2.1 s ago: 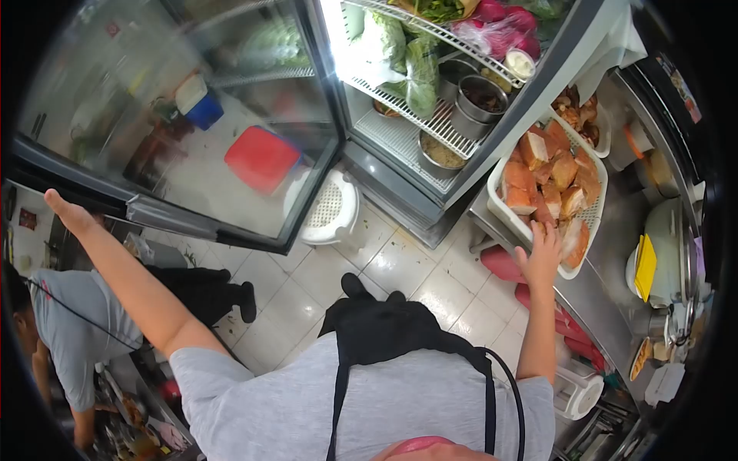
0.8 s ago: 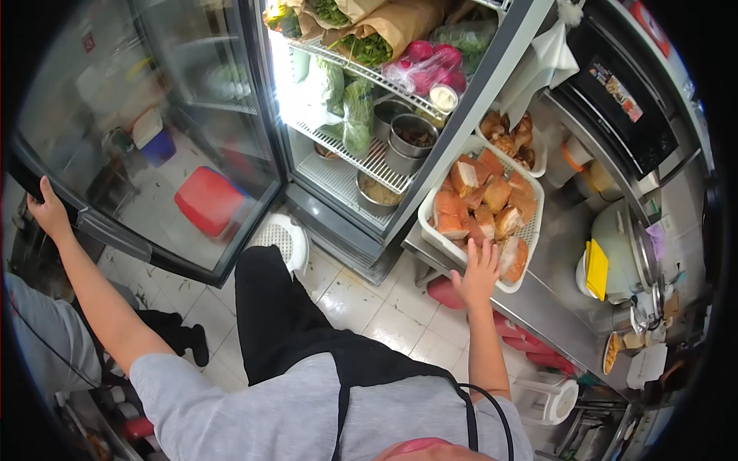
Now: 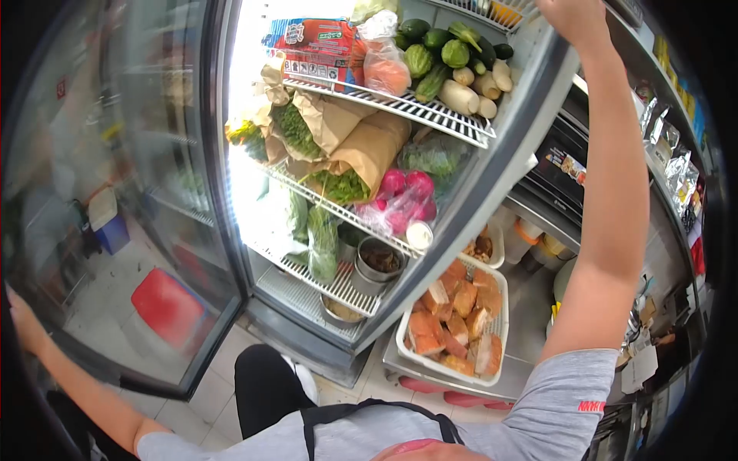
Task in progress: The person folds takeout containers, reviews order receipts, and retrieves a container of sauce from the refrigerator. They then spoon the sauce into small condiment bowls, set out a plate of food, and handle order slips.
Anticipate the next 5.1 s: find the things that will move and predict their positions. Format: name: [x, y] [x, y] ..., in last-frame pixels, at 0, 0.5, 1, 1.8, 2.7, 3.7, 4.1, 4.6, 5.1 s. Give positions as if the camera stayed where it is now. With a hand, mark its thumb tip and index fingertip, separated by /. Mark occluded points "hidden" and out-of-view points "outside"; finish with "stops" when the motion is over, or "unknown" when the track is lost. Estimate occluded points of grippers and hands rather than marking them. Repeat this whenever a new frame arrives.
glass refrigerator door: [121, 213] outside stops

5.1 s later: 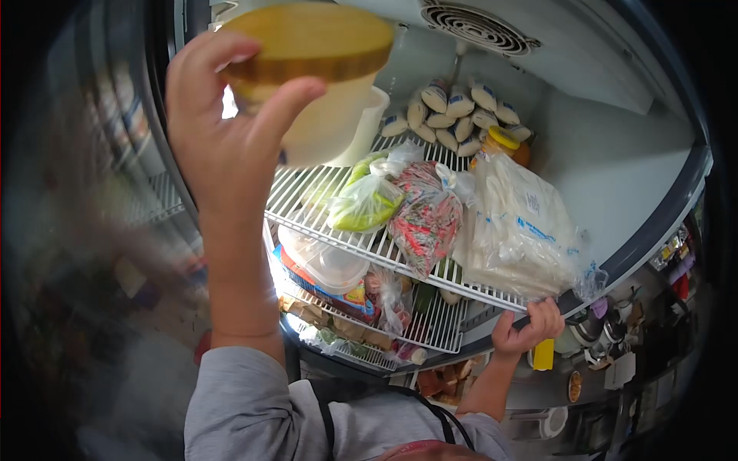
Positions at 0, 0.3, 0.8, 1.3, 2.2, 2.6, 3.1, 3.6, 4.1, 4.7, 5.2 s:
glass refrigerator door: [98, 242] [98, 242] [98, 242] [98, 242] [98, 242] [98, 242] [98, 242] [98, 242] [283, 419] [330, 448] [389, 451]
large mayonnaise tub: [317, 109] [313, 155] [336, 130] [343, 139] [276, 180] [248, 260] [265, 310] [331, 434] [416, 426] [473, 401] [483, 399]
gold tub lid: [307, 40] [306, 112] [350, 85] [349, 103] [291, 220] [286, 294] [279, 347] [336, 449] [416, 430] [482, 406] [491, 402]
white paper tub: [363, 124] [363, 124] [381, 98] [365, 102] [365, 102] [365, 102] [365, 102] hidden hidden hidden hidden
left hand: [321, 88]/[258, 49] [311, 146]/[275, 122] [374, 104]/[330, 77] [367, 84]/[325, 87] [240, 262]/[224, 242] [282, 331]/[273, 281] [277, 368]/[261, 316] [334, 460]/[324, 441] outside outside outside
right hand: [516, 310]/[533, 304] [517, 310]/[534, 303] [517, 310]/[532, 305] [517, 312]/[532, 304] [516, 312]/[532, 304] [515, 311]/[533, 304] [509, 311]/[534, 304] [442, 389]/[458, 374] [427, 420]/[406, 421] [473, 401]/[456, 399] [484, 402]/[468, 394]

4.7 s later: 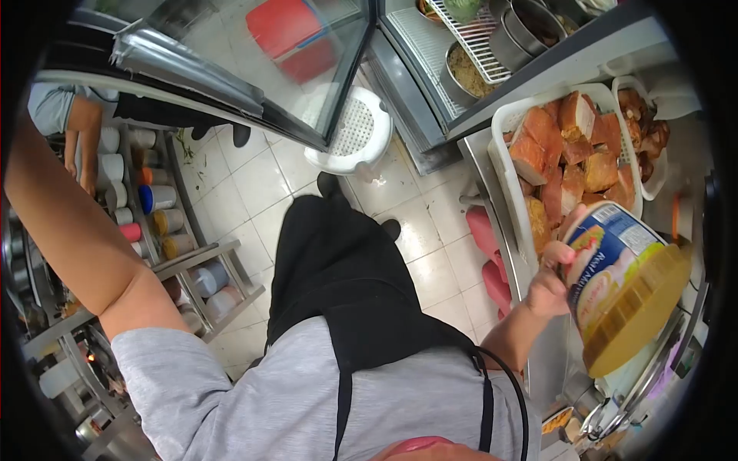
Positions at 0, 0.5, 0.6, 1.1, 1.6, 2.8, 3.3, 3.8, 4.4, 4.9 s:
glass refrigerator door: [225, 63] [247, 51] [288, 20] [591, 373] [591, 373] hidden hidden hidden hidden hidden
large mayonnaise tub: [617, 271] [610, 298] [606, 303] [537, 388] [457, 446] outside outside outside outside outside
gold tub lid: [640, 309] [630, 327] [626, 330] [544, 389] [461, 449] outside outside outside outside outside
oval plate of fried food: [557, 420] [557, 420] [557, 420] [557, 420] [557, 420] [552, 418] [543, 429] outside outside outside
right hand: [609, 272]/[597, 214] [604, 308]/[605, 247] [604, 318]/[607, 257] [533, 414]/[556, 388] outside/[470, 453] outside outside outside outside outside

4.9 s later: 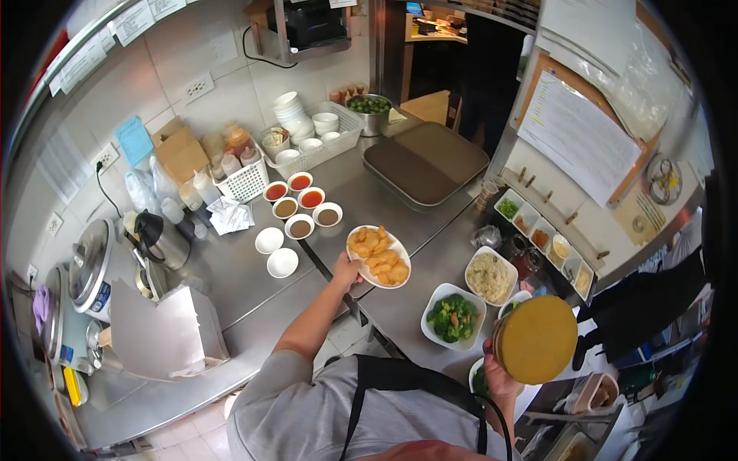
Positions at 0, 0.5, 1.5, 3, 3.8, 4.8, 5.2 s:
large mayonnaise tub: [527, 341] [453, 313] [319, 279] [254, 270] [242, 261] [232, 267] [227, 274]
gold tub lid: [539, 339] [455, 307] [348, 280] [339, 248] stops
oval plate of fried food: [378, 256] [392, 227] stops
metal spoon: hidden hidden hidden [261, 262] [256, 249] [260, 245] [282, 254]
left hand: [358, 262]/[359, 255] [377, 252]/[389, 257] [296, 281]/[312, 259] [223, 272]/[250, 257] [211, 269]/[235, 251] [205, 283]/[221, 265] [202, 290]/[217, 273]
right hand: [528, 345]/[511, 329] [418, 333]/[422, 314] [326, 292]/[361, 246] [269, 247]/[270, 246] [279, 233]/[274, 233] [279, 236]/[281, 242] [302, 253]/[303, 253]

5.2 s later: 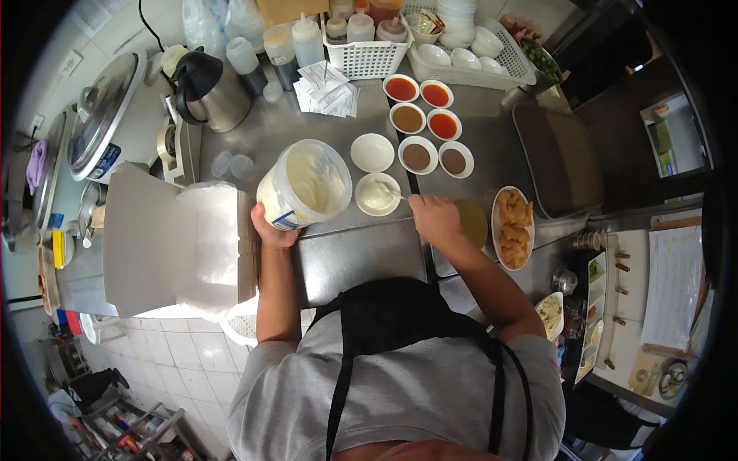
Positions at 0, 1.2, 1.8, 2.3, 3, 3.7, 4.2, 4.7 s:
large mayonnaise tub: [302, 187] [333, 193] [302, 184] [309, 190] [294, 194] [340, 196] [360, 223] [288, 176]
gold tub lid: [467, 225] [467, 225] [467, 225] [467, 225] [467, 225] [467, 225] [438, 201] [298, 159]
metal spoon: [392, 192] [369, 222] [393, 194] [317, 180] [303, 180] [354, 184] [379, 206] hidden
small white condiment bowl: [377, 195] [377, 195] [377, 195] [377, 195] [469, 121] [474, 97] stops
left hand: [256, 202]/[284, 176] [290, 198]/[314, 165] [256, 201]/[284, 174] [271, 201]/[310, 176] [262, 197]/[286, 178] [289, 193]/[329, 174] [311, 217]/[353, 202] [273, 201]/[275, 163]
right hand: [420, 207]/[421, 208] [385, 222]/[382, 228] [419, 207]/[422, 206] [377, 197]/[387, 151] [458, 134]/[484, 107] [441, 244]/[443, 186] [439, 238]/[438, 162] [296, 189]/[292, 133]

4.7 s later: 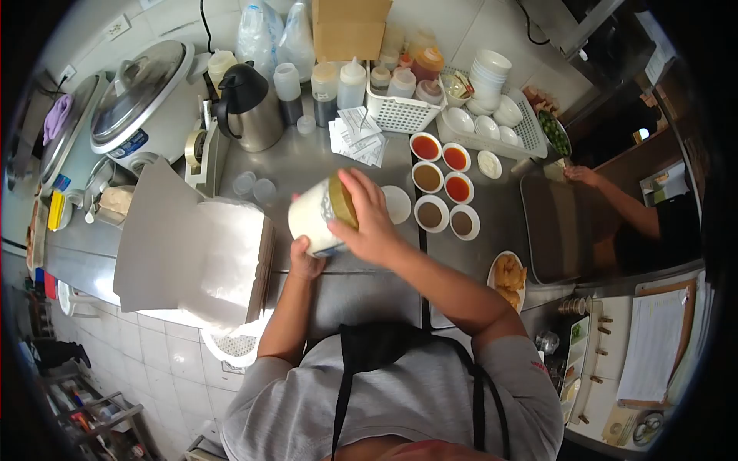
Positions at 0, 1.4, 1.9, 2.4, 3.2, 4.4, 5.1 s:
large mayonnaise tub: [322, 216] [339, 141] stops
gold tub lid: [344, 205] [334, 133] [330, 130] [329, 131] [330, 131] stops
oval plate of fried food: [507, 282] [507, 282] [500, 287] [508, 267] [557, 238] stops
left hand: [303, 235]/[306, 198] [340, 163]/[325, 145] [336, 164]/[319, 147] stops
right hand: [330, 230]/[338, 178] [436, 230]/[431, 233] [512, 315]/[513, 311] [524, 290]/[524, 282] [558, 259]/[559, 255] [558, 273]/[559, 274] [533, 294]/[542, 295]

